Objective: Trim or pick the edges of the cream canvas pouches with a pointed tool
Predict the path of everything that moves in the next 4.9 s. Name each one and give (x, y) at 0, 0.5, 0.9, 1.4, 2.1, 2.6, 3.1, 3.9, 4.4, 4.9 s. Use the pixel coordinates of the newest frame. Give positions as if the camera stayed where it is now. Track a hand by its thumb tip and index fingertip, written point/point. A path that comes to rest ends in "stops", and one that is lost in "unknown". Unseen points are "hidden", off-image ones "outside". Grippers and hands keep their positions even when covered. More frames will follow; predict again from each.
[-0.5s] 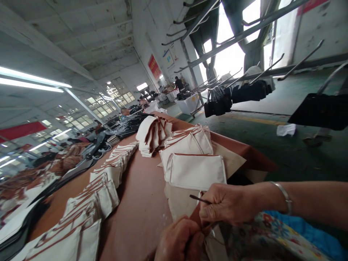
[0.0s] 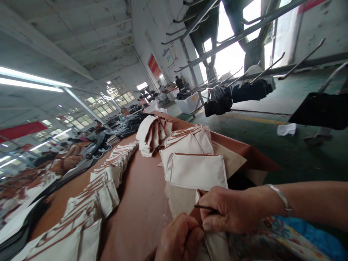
pointed metal tool with red handle: (214, 210) (214, 212) (215, 216) (215, 215) (212, 199) (192, 206) (217, 186) (209, 191) (218, 201) (208, 190)
cream canvas pouch with brown trim: (211, 238) (208, 252) (208, 254) (211, 255) (207, 242) (213, 243) (182, 237) (208, 230) (212, 224) (215, 224)
left hand: (200, 231)/(200, 238) (195, 242)/(202, 244) (197, 240)/(194, 249) (197, 253)/(199, 249) (186, 254)/(189, 254) (206, 221)/(209, 231) outside/(142, 232) (200, 215)/(197, 219) (208, 214)/(207, 219) (206, 228)/(205, 233)
right hand: (211, 235)/(216, 235) (216, 244)/(214, 244) (219, 241)/(221, 242) (219, 239)/(220, 242) (213, 221)/(214, 221) (202, 252)/(195, 225) (202, 196)/(202, 196) (205, 213)/(200, 208) (210, 210)/(214, 210) (213, 209)/(201, 210)

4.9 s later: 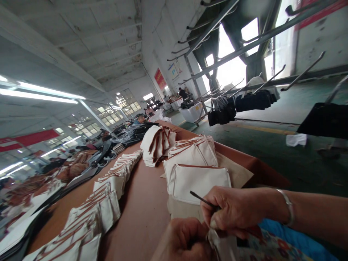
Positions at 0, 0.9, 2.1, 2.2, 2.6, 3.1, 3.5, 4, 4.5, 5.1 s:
pointed metal tool with red handle: (214, 207) (208, 204) (227, 229) (226, 230) (234, 221) (234, 175) (211, 208) (217, 204) (219, 205) (220, 206)
cream canvas pouch with brown trim: (222, 246) (220, 243) (224, 246) (224, 247) (225, 248) (214, 248) (216, 252) (219, 247) stops
left hand: (212, 251)/(211, 257) (205, 221)/(208, 227) (211, 226)/(211, 231) (214, 229)/(212, 238) (214, 219)/(204, 234) (201, 234)/(199, 236) (207, 230)/(202, 239) (195, 232)/(197, 230) unknown
right hand: (219, 229)/(206, 229) (212, 217)/(210, 218) (218, 251)/(228, 248) (220, 253)/(234, 254) (209, 213)/(223, 237) (217, 176)/(223, 182) (199, 228)/(203, 224) (214, 228)/(206, 224) (214, 227)/(208, 224) (219, 229)/(210, 228)

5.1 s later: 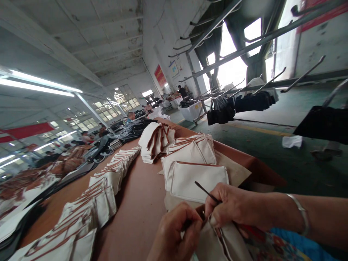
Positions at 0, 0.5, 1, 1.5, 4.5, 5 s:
pointed metal tool with red handle: (219, 202) (220, 204) (222, 204) (223, 205) hidden (177, 140)
cream canvas pouch with brown trim: (220, 243) (225, 244) (225, 244) (225, 243) hidden (151, 139)
left hand: (196, 227)/(199, 232) (195, 227)/(205, 226) (202, 224)/(201, 233) (214, 225)/(214, 237) unknown
right hand: (217, 224)/(208, 223) (216, 226)/(209, 223) (221, 232)/(215, 224) (221, 224)/(214, 223) unknown

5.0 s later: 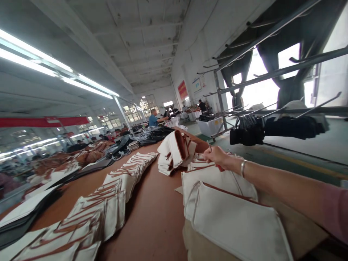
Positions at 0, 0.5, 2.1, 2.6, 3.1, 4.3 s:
pointed metal tool with red handle: (213, 154) (281, 188) outside outside outside outside
cream canvas pouch with brown trim: (179, 147) (188, 150) stops
cream canvas pouch with brown trim: (237, 223) (235, 219) outside outside outside outside
right hand: (202, 154)/(202, 154) (260, 180)/(260, 182) outside outside outside outside

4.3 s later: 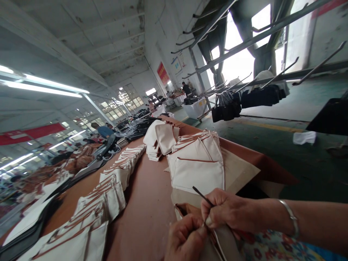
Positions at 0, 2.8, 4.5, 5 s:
pointed metal tool with red handle: (214, 207) (219, 214) (220, 208) (220, 211)
cream canvas pouch with brown trim: (212, 238) (215, 246) (219, 245) (220, 246)
left hand: (208, 226)/(202, 239) (193, 230)/(201, 239) (202, 233)/(202, 235) (206, 234)/(209, 240)
right hand: (211, 224)/(207, 223) (216, 238)/(209, 239) (214, 226)/(211, 230) (220, 233)/(214, 237)

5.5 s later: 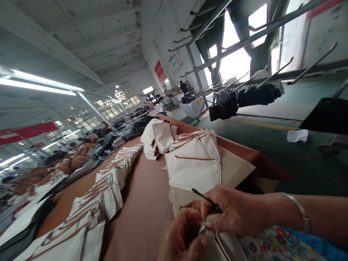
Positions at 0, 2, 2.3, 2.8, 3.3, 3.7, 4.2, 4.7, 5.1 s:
pointed metal tool with red handle: (216, 207) (223, 212) (224, 214) (221, 186) (213, 203) (226, 192) (222, 201) stops
cream canvas pouch with brown trim: (217, 244) (221, 251) (222, 252) (228, 240) (223, 246) (215, 240) (224, 238) (227, 236) (227, 239)
left hand: (208, 241)/(206, 229) outside/(203, 248) (214, 239)/(213, 260) (194, 254)/outside outside (205, 247)/(205, 237) (220, 226)/(221, 237) (211, 223)/(216, 236) (212, 218)/(218, 236)
right hand: (213, 228)/(209, 231) (216, 240)/(223, 237) (219, 244)/(226, 244) (216, 201)/(217, 200) (210, 239)/(208, 227) (223, 203)/(218, 199) (217, 218)/(215, 218) (214, 220)/(213, 214) (221, 215)/(213, 214)

